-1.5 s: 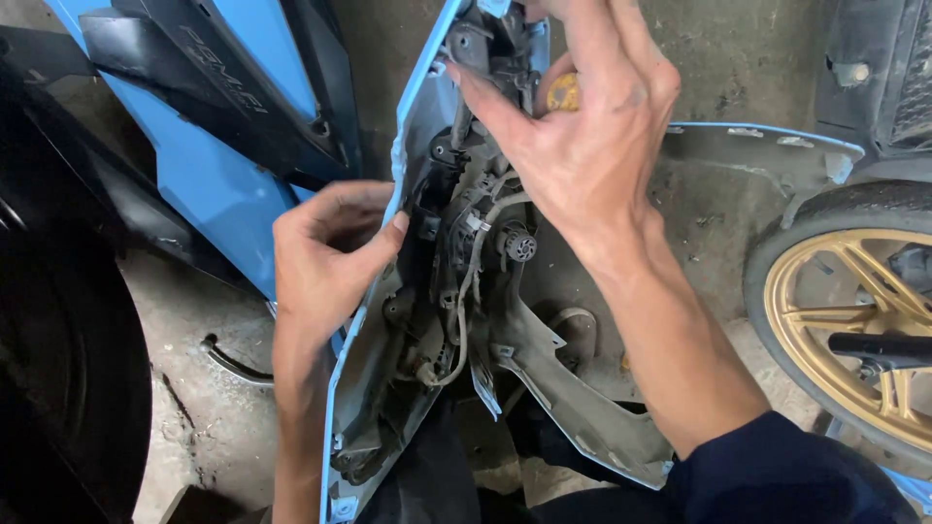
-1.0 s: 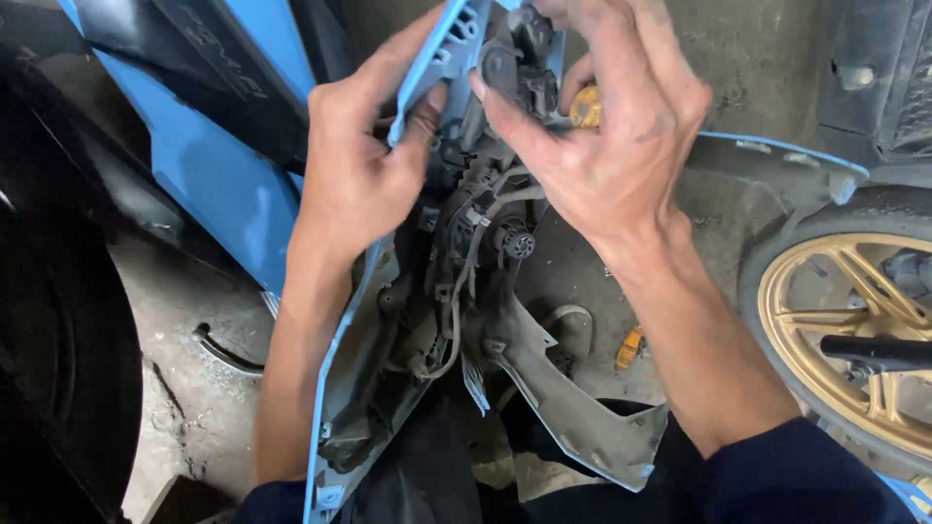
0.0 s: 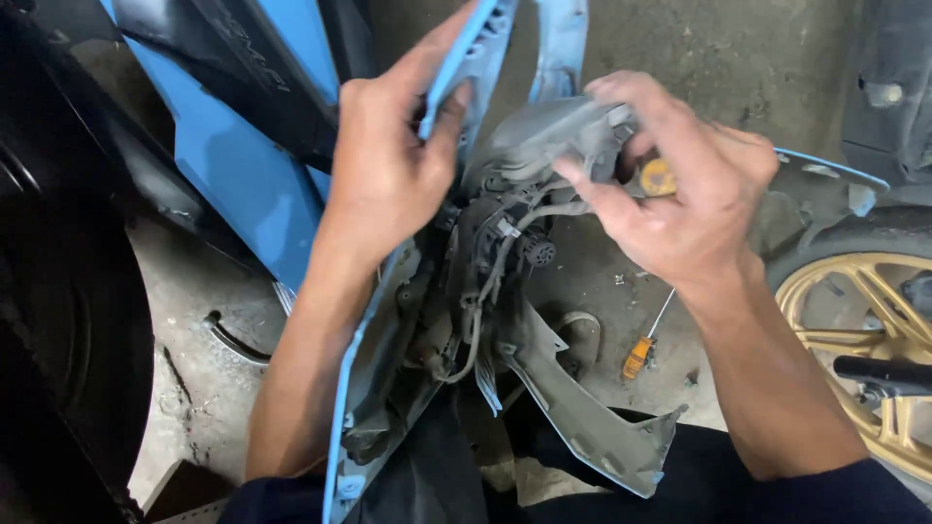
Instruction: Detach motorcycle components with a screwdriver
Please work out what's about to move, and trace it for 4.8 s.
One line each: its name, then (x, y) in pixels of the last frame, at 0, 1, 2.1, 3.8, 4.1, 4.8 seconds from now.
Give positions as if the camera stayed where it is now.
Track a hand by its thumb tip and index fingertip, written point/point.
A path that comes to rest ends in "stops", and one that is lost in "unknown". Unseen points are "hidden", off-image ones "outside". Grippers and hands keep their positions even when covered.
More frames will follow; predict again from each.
blue motorcycle front fairing with headlight assembly: (478, 255) (520, 212) (480, 209) hidden (460, 206) (485, 189)
left hand: (465, 89)/(482, 5) (385, 117)/(371, 89) (341, 136)/(277, 101) unknown
right hand: (554, 155)/(605, 96) (590, 176)/(571, 149) (554, 185)/(545, 164) (525, 283)/(496, 271) (523, 291)/(491, 269) (562, 235)/(530, 231)

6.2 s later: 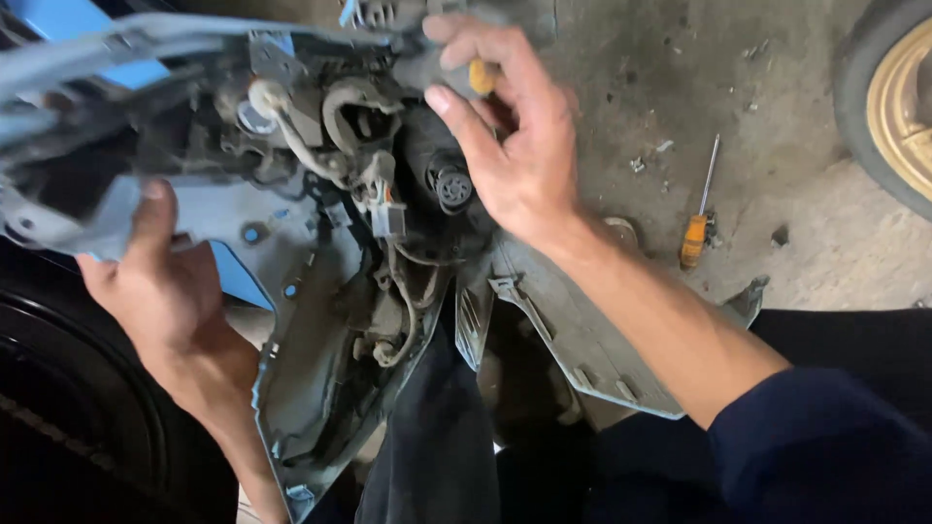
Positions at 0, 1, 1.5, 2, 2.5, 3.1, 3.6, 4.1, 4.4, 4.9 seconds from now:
blue motorcycle front fairing with headlight assembly: (376, 204) (379, 197) (395, 252) (402, 254) (403, 253) (405, 259) (411, 265) (411, 291) (424, 298) (447, 281)
screwdriver with grey and yellow handle: (454, 73) (530, 252) (490, 164) (479, 145) (482, 148) (483, 144) (480, 165) (460, 169) (482, 162) (492, 163)
left hand: (164, 185)/(123, 189) (131, 118)/(113, 97) (226, 268)/(183, 241) (229, 264)/(145, 221) (230, 272)/(187, 251) (239, 266)/(145, 205) (250, 270)/(178, 207) (252, 279)/(227, 213) (253, 291)/(251, 215) (287, 274)/(287, 220)
right hand: (436, 91)/(450, 71) (519, 271)/(539, 238) (471, 186)/(490, 150) (456, 156)/(471, 129) (459, 162)/(476, 132) (458, 161)/(475, 130) (459, 178)/(462, 138) (450, 206)/(505, 174) (455, 184)/(549, 186) (471, 191)/(548, 187)

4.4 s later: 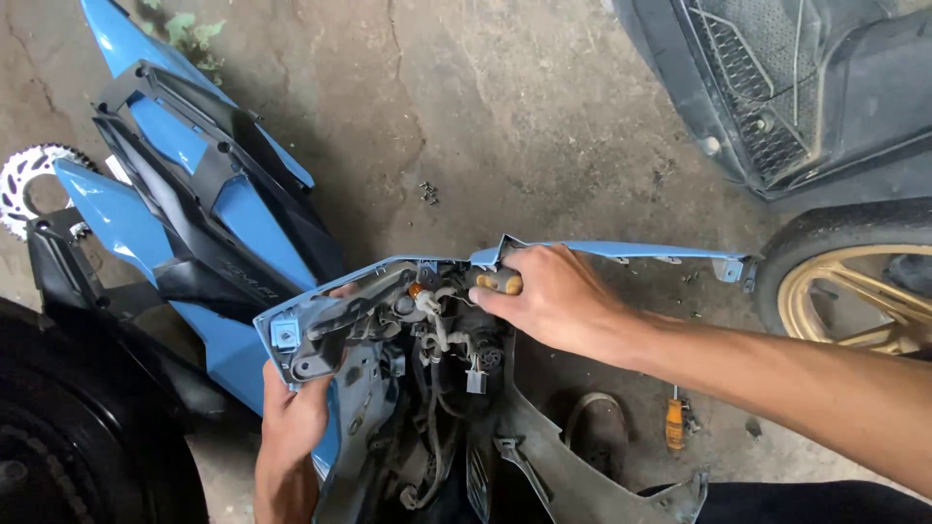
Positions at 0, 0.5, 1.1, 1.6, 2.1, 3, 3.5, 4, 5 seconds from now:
blue motorcycle front fairing with headlight assembly: (447, 367) (462, 365) (458, 363) (427, 357) (436, 355) (443, 355) (438, 356) (450, 358) (441, 359)
screwdriver with grey and yellow handle: (495, 281) (500, 286) (491, 267) (487, 272) (485, 274) (480, 269) (499, 276) (489, 274) (502, 286)
left hand: (338, 340)/(347, 295) (354, 341)/(362, 306) (357, 343)/(371, 311) (315, 357)/(295, 337) (323, 361)/(297, 352) (331, 360)/(297, 341) (322, 362)/(295, 347) (337, 359)/(316, 320) (328, 365)/(301, 335)
right hand: (476, 294)/(536, 298) (485, 303)/(537, 305) (566, 275)/(553, 304) (464, 277)/(494, 262) (500, 292)/(495, 270) (491, 292)/(485, 278) (496, 296)/(506, 297) (492, 300)/(494, 272) (489, 308)/(518, 289)

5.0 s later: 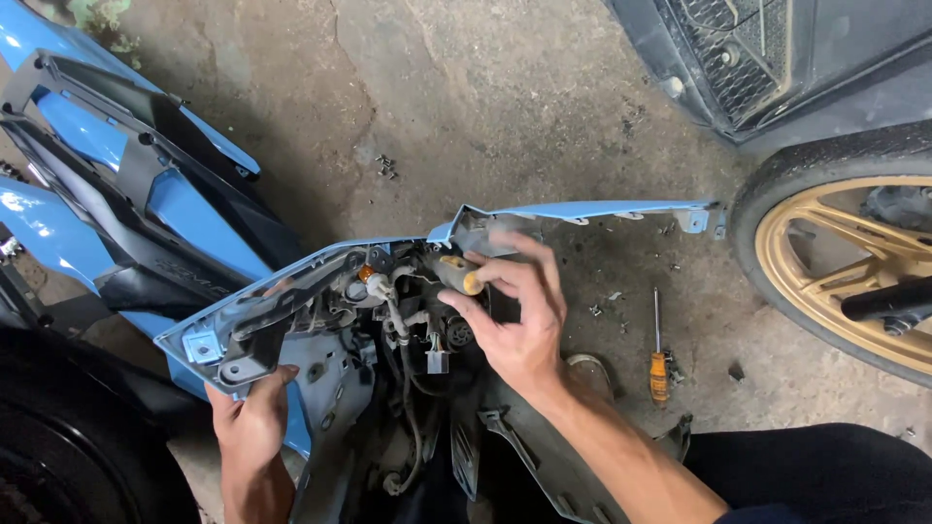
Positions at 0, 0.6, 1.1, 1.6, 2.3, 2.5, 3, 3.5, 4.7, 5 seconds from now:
screwdriver with grey and yellow handle: (456, 274) (468, 295) (460, 274) (441, 267) (436, 269) (444, 269) (429, 278) (431, 274) (442, 270) (445, 276)
left hand: (291, 369)/(257, 342) (289, 373)/(254, 334) (300, 369)/(281, 345) (292, 367)/(262, 340) (297, 368)/(271, 331) (292, 365)/(267, 338) (287, 365)/(254, 350) (292, 369)/(263, 354) stops
right hand: (444, 299)/(473, 275) (426, 313)/(447, 290) (433, 279)/(478, 259) (453, 290)/(443, 250) (462, 295)/(429, 280) (426, 308)/(444, 273) (415, 315)/(431, 288) (444, 297)/(429, 288) (454, 292)/(451, 270) (436, 294)/(455, 283)

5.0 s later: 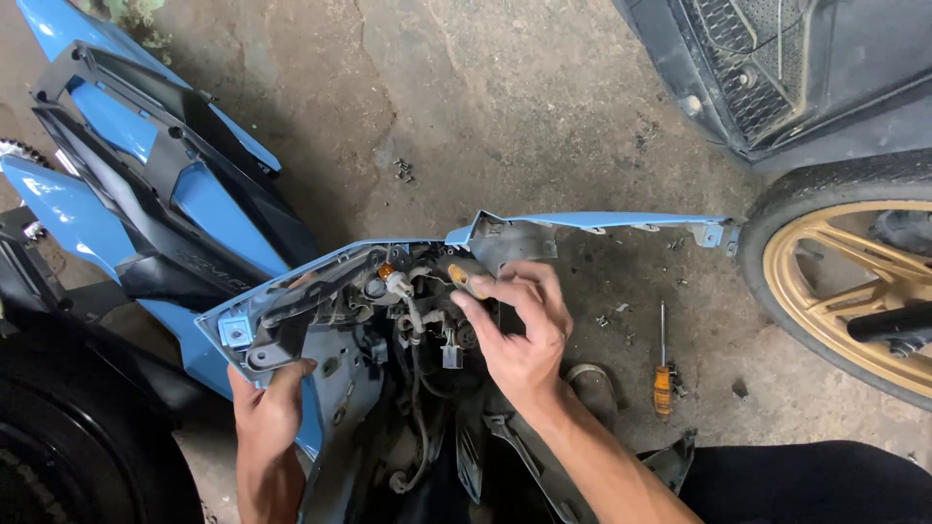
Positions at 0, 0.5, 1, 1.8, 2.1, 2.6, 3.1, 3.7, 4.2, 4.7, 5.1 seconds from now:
screwdriver with grey and yellow handle: (467, 277) (479, 276) (470, 266) (479, 259) (477, 273) (484, 260) (482, 299) (480, 326) stops
left hand: (307, 361)/(285, 348) (308, 362)/(286, 338) (307, 361)/(289, 339) (307, 361)/(294, 355) (307, 362)/(288, 350) (307, 361)/(297, 350) (310, 358)/(304, 352) (313, 360)/(312, 359) (319, 356)/(321, 330) (318, 355)/(323, 330) (316, 361)/(320, 346)
right hand: (457, 294)/(477, 284) (470, 291)/(490, 313) (456, 298)/(487, 267) (492, 278)/(493, 260) (467, 286)/(500, 304) (486, 286)/(505, 271) (459, 270)/(460, 269) (442, 257)/(485, 255) (456, 266)/(451, 258) (447, 258)/(445, 261) (447, 262)/(447, 263)

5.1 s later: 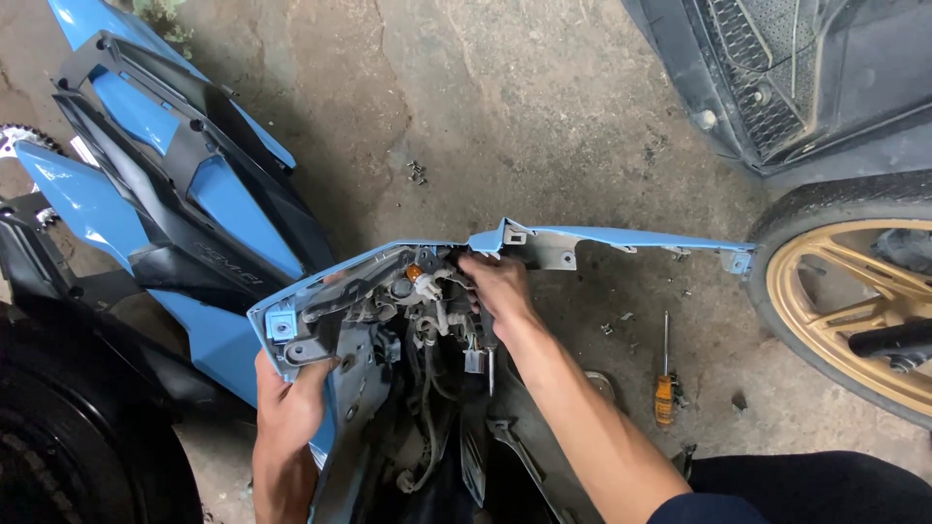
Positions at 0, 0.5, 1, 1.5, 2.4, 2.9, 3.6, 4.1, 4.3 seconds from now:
screwdriver with grey and yellow handle: (486, 329) (481, 327) (485, 329) (489, 329) (499, 331) (481, 329) (515, 337) (489, 330) (498, 334)
left hand: (331, 353)/(335, 338) (337, 345)/(338, 312) (336, 348)/(334, 318) (333, 350)/(333, 311) (326, 353)/(320, 335) (325, 360)/(297, 347) (335, 354)/(331, 357) stops
right hand: (461, 261)/(460, 262) (463, 261)/(458, 260) (466, 265)/(459, 263) (463, 259)/(460, 268) (459, 261)/(466, 270) (459, 260)/(479, 256) (461, 262)/(484, 261) (466, 265)/(481, 286) (468, 262)/(470, 272)

